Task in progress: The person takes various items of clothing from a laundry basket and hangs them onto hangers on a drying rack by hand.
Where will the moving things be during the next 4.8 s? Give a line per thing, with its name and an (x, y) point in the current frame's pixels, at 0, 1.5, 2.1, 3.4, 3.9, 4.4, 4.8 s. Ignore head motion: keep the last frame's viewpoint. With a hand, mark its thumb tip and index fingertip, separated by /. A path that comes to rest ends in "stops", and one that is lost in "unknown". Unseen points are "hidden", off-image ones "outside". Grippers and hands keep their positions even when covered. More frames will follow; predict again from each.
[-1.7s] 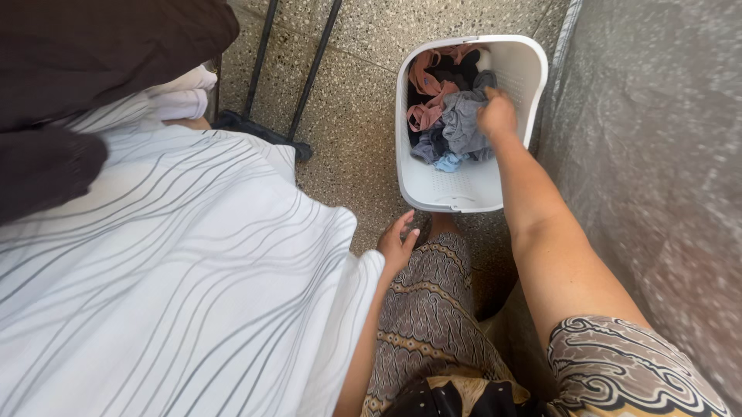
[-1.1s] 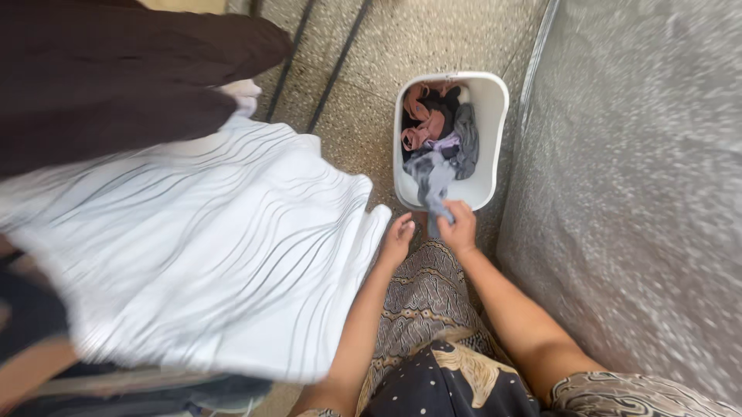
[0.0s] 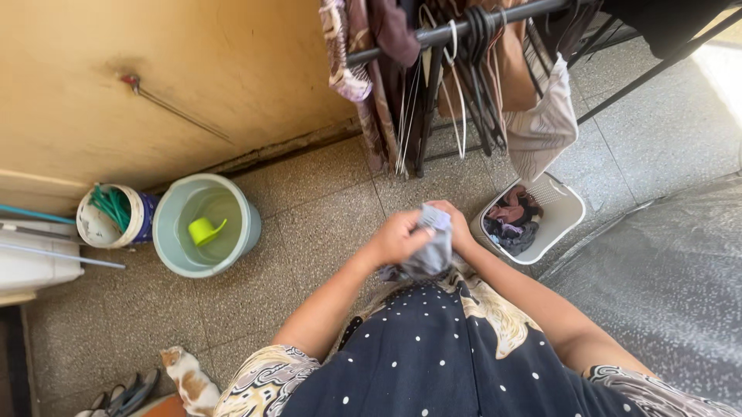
light grey underwear: (429, 246) (375, 206) (318, 208) (354, 175) (334, 203) (310, 209) (383, 210)
white plastic hanger: (454, 98) (454, 98) (442, 86) (454, 162) (411, 128) (348, 199) (398, 204)
left hand: (430, 234)/(440, 224) (340, 208)/(363, 211) (326, 205)/(331, 187) (342, 165)/(348, 155) (329, 189)/(341, 177) (253, 201)/(264, 186) (373, 204)/(379, 192)
right hand: (427, 225)/(427, 209) (383, 184)/(390, 189) (440, 112)/(456, 78) (447, 134)/(443, 135) (426, 157)/(420, 158) (375, 195)/(373, 195) (403, 208)/(395, 200)

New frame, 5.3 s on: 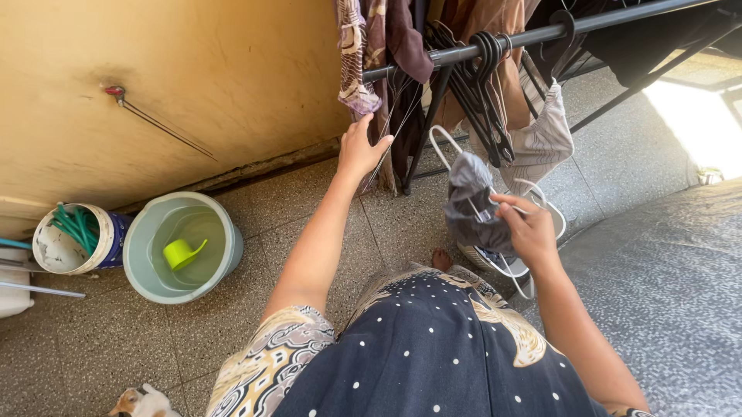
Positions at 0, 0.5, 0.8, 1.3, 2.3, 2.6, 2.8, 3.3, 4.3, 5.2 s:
light grey underwear: (473, 206) (436, 131) (420, 110) (371, 116) stops
white plastic hanger: (487, 208) (458, 132) (443, 99) (385, 106) stops
grey underwear: hidden hidden hidden hidden (509, 273) (498, 275) (495, 272) (505, 258) (335, 201) (321, 214)
left hand: (391, 137)/(372, 114) (384, 140)/(387, 133) (382, 140)/(383, 132) (379, 173)/(353, 152) (450, 277)/(454, 269) (444, 278)/(446, 272) (447, 277)/(449, 271) (471, 267)/(480, 256) (288, 219)/(284, 208) (267, 209)/(286, 209)
right hand: (502, 207)/(494, 198) (456, 123)/(451, 118) (439, 82)/(439, 80) (434, 130)/(435, 112) (493, 287)/(496, 287) (477, 285)/(483, 284) (478, 282)/(481, 283) (516, 271)/(515, 268) (374, 175)/(357, 193) (386, 194)/(378, 189)

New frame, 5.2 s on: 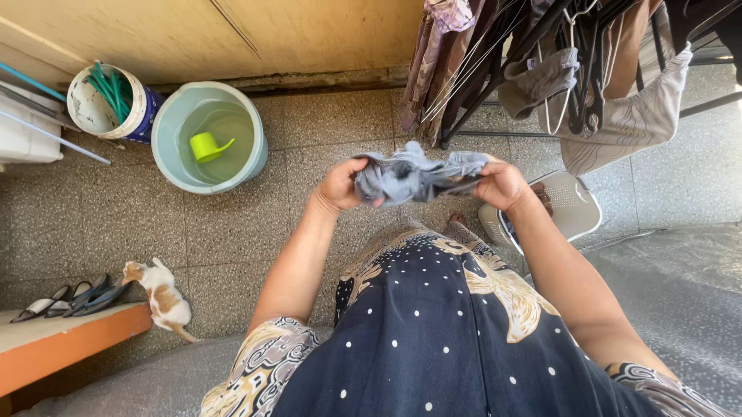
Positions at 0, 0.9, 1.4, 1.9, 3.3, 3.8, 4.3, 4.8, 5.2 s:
grey underwear: (412, 177) (415, 178) (405, 189) (416, 187) (396, 177) (418, 176) (430, 159) (437, 155) (433, 196)
thin wire hanger: hidden hidden hidden (467, 92) (530, 80) (546, 105) (580, 215) (537, 239) (522, 233)
left hand: (363, 161)/(382, 166) (367, 169)/(381, 168) (338, 174)/(334, 169) (357, 159)/(377, 171) (403, 189)/(397, 151) (432, 175)/(422, 140) (448, 169)/(437, 124) (440, 207)/(467, 142) (437, 181)/(456, 170)
right hand: (480, 171)/(472, 164) (471, 203)/(461, 202) (475, 204)/(477, 198) (478, 191)/(464, 178) (525, 83)/(521, 93) (546, 112)/(542, 120) (579, 205)/(580, 191) (573, 254)/(562, 227) (556, 200)/(522, 191)

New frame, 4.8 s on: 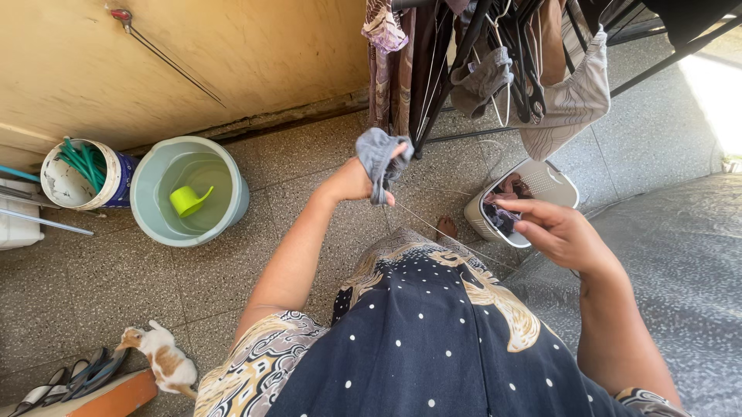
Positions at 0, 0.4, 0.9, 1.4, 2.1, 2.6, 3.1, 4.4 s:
grey underwear: (381, 160) (382, 197) (386, 182) (409, 177) (418, 173) (458, 201) (483, 199) (439, 126)
thin wire hanger: (481, 220) (464, 215) (405, 166) (392, 170) (403, 163) (455, 179) (494, 185) (460, 95)
thin wire hanger with dark hook: (431, 81) (431, 81) (431, 81) (431, 81) (431, 81) (431, 81) (443, 94) (390, 110)
left hand: (394, 209)/(406, 143) (382, 183)/(399, 170) (380, 194)/(392, 182) (331, 188)/(338, 185) (347, 180)/(349, 176) (407, 176)/(409, 164) (436, 108)/(439, 107) (394, 134)/(395, 118)
right hand: (516, 228)/(502, 205) (489, 181)/(460, 179) (409, 183)/(408, 178) (483, 132)/(480, 134) (471, 148)/(478, 129) (508, 206)/(509, 184) (524, 219)/(520, 213) (460, 106)/(455, 109)

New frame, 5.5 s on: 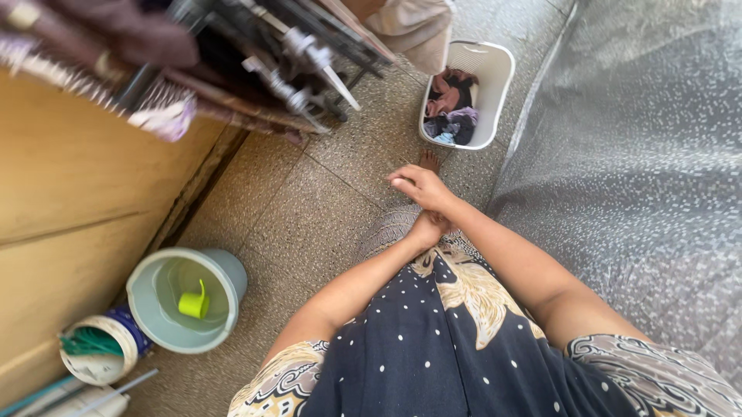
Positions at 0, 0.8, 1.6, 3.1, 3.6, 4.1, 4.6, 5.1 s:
dark charcoal underwear: (438, 126) (438, 126) (535, 201) (289, 211) (265, 165) (242, 145) (272, 143) (247, 144)
thin wire hanger with dark hook: hidden hidden (587, 232) (256, 211) (127, 172) (175, 174) (0, 176) (100, 202)
left hand: (457, 227)/(453, 221) (500, 217)/(503, 211) (501, 225)/(502, 223) (340, 225)/(342, 193) (272, 160)/(256, 155) (270, 138)/(258, 113) (263, 131)/(253, 95) (215, 127)/(213, 102)
right hand: (397, 184)/(392, 178) (570, 256)/(572, 250) (559, 263)/(551, 257) (345, 168)/(339, 168) (306, 123)/(297, 120) (327, 117)/(325, 103) (313, 117)/(306, 104) (333, 160)/(324, 154)

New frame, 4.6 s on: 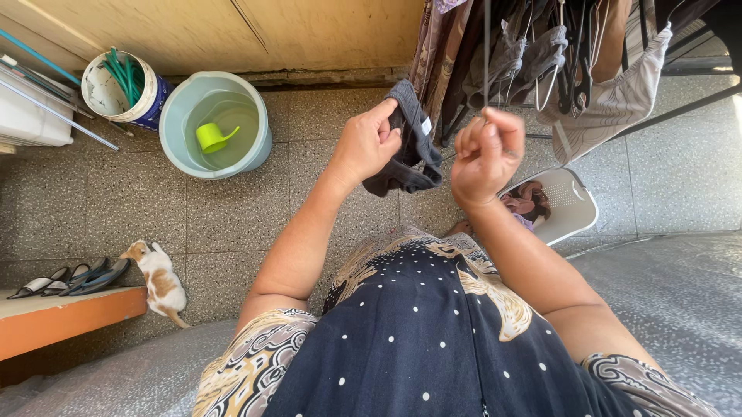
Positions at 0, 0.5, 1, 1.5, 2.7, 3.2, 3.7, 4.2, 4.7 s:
dark charcoal underwear: (406, 145) (393, 141) (434, 174) (473, 84) (480, 85) (458, 94) (449, 88) (453, 81) (444, 90)
thin wire hanger with dark hook: (486, 110) (424, 156) (444, 178) (480, 103) (493, 95) (477, 93) (470, 92) (465, 87) (457, 96)
purple patterned garment: (442, 3) (442, 3) (442, 3) (442, 3) outside outside (389, 5) (387, 1) (383, 7)
left hand: (396, 132)/(396, 99) (336, 121)/(345, 98) (424, 159)/(429, 130) (436, 136)/(436, 108) (463, 49)/(447, 16) (463, 45)/(444, 48) (418, 48)/(405, 35) (409, 37)/(400, 32) (412, 49)/(404, 40)
right hand: (490, 126)/(489, 115) (447, 170)/(440, 164) (443, 159)/(437, 157) (488, 67)/(479, 63) (493, 62)/(484, 59) (476, 58)/(468, 54) (463, 61)/(455, 60) (476, 52)/(469, 49) (452, 65)/(446, 60)

